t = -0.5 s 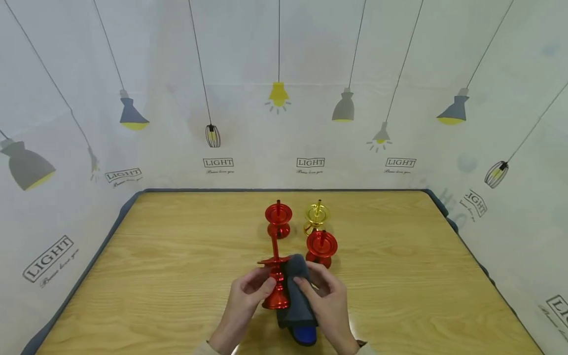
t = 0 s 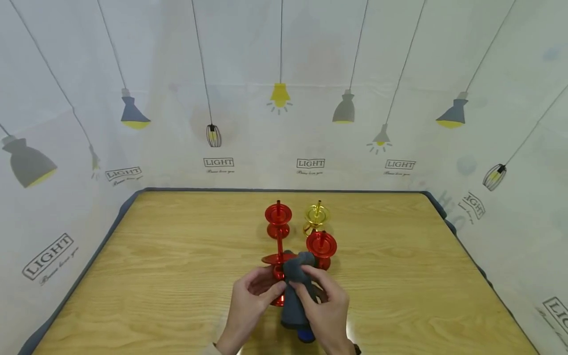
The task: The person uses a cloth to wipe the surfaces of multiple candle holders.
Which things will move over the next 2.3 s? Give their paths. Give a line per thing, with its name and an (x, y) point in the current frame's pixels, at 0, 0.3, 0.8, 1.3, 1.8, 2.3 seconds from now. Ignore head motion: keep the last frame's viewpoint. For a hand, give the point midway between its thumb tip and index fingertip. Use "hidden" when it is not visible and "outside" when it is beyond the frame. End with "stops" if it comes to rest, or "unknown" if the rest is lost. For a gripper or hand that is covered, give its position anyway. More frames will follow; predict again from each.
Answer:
red metallic candle holder: (280, 274) (278, 278) (279, 280) (271, 255) (272, 256) hidden
gray and blue cleaning cloth: (296, 296) (299, 300) (301, 302) (335, 299) (372, 298) hidden
left hand: (284, 268) (282, 269) (281, 270) (276, 250) (276, 250) unknown
right hand: (295, 269) (297, 269) (301, 267) (347, 263) (356, 272) unknown

